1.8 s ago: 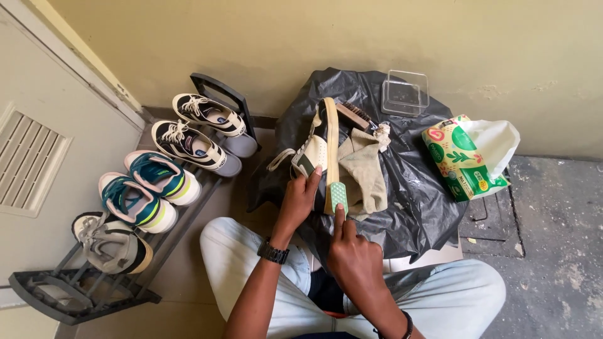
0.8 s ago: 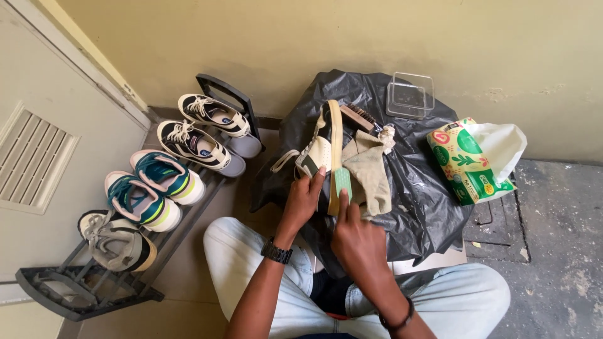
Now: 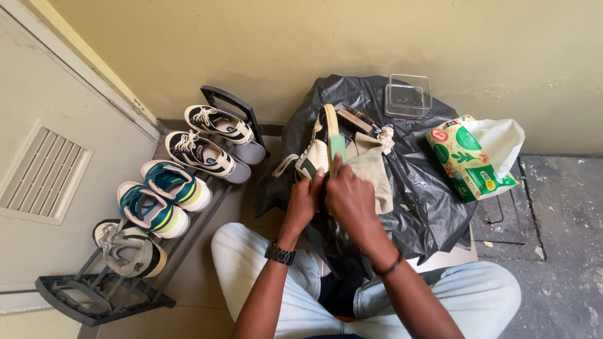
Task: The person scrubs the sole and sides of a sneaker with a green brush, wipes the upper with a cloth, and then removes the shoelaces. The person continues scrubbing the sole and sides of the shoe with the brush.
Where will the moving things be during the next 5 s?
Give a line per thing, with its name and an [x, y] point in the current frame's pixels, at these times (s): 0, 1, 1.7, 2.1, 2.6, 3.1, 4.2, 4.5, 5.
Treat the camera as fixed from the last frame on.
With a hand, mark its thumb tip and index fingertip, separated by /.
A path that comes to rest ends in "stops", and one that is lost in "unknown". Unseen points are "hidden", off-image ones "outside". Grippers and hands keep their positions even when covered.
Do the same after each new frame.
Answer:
green scrub brush: [337, 152] [339, 164] [384, 110] [408, 89] [409, 90] [352, 193] [344, 191] [338, 133] [342, 194]
left hand: [322, 173]/[317, 198] [325, 170]/[316, 198] [323, 173]/[313, 200] [324, 175]/[312, 203] [324, 174]/[314, 203] [321, 174]/[326, 184] [323, 169]/[317, 198] [326, 165]/[317, 196] [322, 174]/[324, 188]
right hand: [328, 184]/[339, 157] [337, 199]/[341, 167] [392, 132]/[386, 123] [415, 100]/[407, 96] [421, 103]/[410, 100] [364, 223]/[361, 200] [351, 220]/[343, 196] [342, 156]/[337, 139] [347, 220]/[344, 201]

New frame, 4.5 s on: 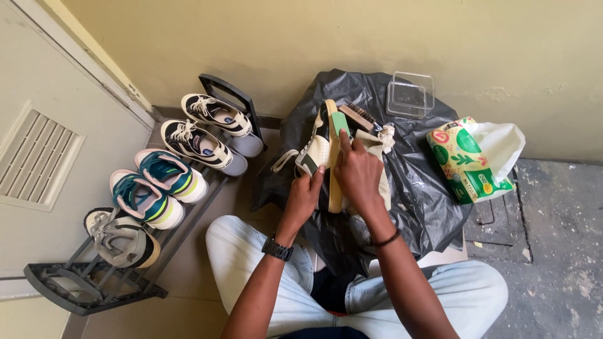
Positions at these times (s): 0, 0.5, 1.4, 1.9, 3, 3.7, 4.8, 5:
green scrub brush: [341, 128] [344, 191] [339, 186] [329, 107] [335, 104] [342, 193] [342, 179] [338, 112]
right hand: [345, 152]/[340, 134] [348, 217]/[346, 197] [346, 222]/[341, 191] [338, 131]/[331, 114] [341, 129]/[335, 110] [346, 219]/[343, 199] [342, 206]/[343, 182] [339, 139]/[339, 116]

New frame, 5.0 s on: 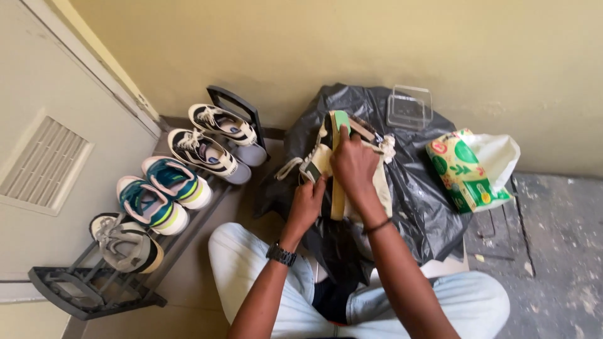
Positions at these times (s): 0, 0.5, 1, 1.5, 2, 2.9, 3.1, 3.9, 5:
green scrub brush: [342, 123] [343, 140] [350, 181] [338, 104] [350, 193] [334, 103] [333, 101] [347, 207] [355, 211]
right hand: [342, 149]/[343, 127] [339, 174]/[344, 146] [350, 206]/[348, 186] [338, 132]/[336, 115] [350, 228]/[348, 199] [337, 125]/[336, 120] [334, 122]/[336, 119] [350, 235]/[348, 213] [359, 240]/[356, 221]

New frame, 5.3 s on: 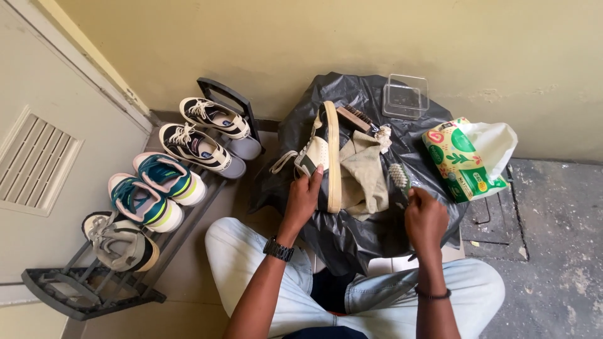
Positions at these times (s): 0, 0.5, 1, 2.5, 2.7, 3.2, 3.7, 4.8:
green scrub brush: [403, 184] [435, 217] stops
beige cloth: [364, 174] [363, 176] [388, 179] [348, 186] [356, 176] [364, 142] [349, 160] [350, 152]
right hand: [411, 191]/[409, 190] [364, 192]/[372, 185] [419, 155]/[422, 138] [337, 194]/[323, 174] [337, 164]/[326, 145] [326, 120]/[324, 115] [323, 100]/[327, 96] [331, 170]/[323, 155]

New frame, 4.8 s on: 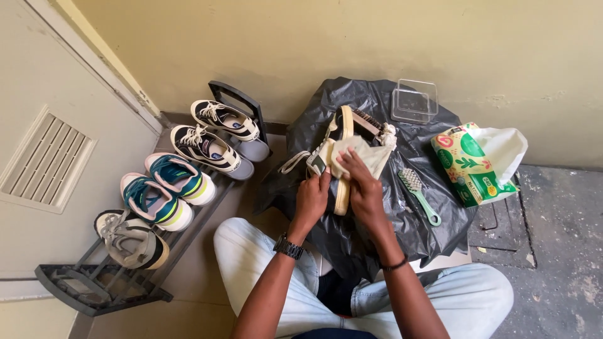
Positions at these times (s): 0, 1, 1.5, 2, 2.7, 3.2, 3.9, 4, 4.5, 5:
black and cream sneaker with gray laces: [331, 154] [333, 159] [334, 156] [334, 158] [343, 143] [383, 152] [374, 174] [376, 167] [369, 182] [364, 193]
beige cloth: [366, 156] [382, 193] [362, 195] [388, 194] [367, 195] [336, 181] stops
left hand: [328, 169]/[324, 190] [330, 172]/[324, 194] [330, 171]/[323, 194] [329, 170]/[323, 196] [343, 181]/[320, 199] [382, 211]/[370, 220] [410, 253]/[426, 236] [414, 275]/[419, 261] [332, 226]/[327, 199] [366, 247]/[338, 206]
right hand: [343, 174]/[335, 159] [406, 180]/[402, 162] [352, 220]/[336, 213] [418, 200]/[420, 179] [385, 193]/[384, 170] [383, 220]/[406, 187] [409, 196]/[402, 194] [408, 196]/[407, 213] [392, 203]/[384, 208] [388, 211]/[386, 202]

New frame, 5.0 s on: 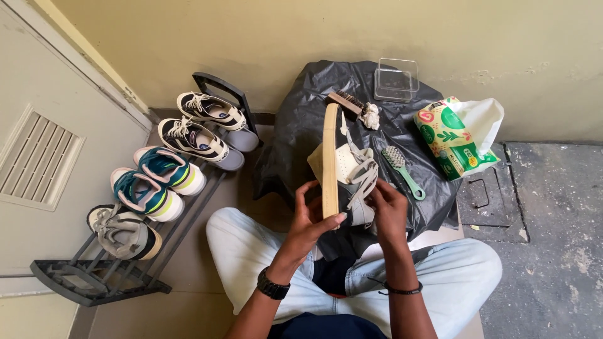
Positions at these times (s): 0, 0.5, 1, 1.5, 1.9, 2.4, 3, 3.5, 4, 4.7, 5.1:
green scrub brush: [403, 171] [403, 171] [403, 171] [403, 169] [398, 166] [409, 64] [406, 65] [427, 74] [383, 140] [341, 142] [347, 163]
left hand: [345, 219]/[319, 182] [353, 215]/[322, 184] [345, 212]/[332, 191] [358, 225]/[353, 201] [363, 223]/[365, 202] [353, 226]/[374, 202] [365, 230]/[373, 203] [360, 230]/[372, 202] [364, 230]/[372, 202] [370, 226]/[375, 200] [369, 225]/[374, 200]
right hand: [368, 185]/[367, 176] [364, 213]/[366, 204] [355, 212]/[361, 207] [417, 189]/[424, 181] [415, 188]/[414, 181] [432, 77]/[428, 80] [425, 75]/[424, 84] [435, 99]/[436, 91] [397, 161]/[394, 139] [359, 164]/[353, 147] [368, 180]/[361, 167]

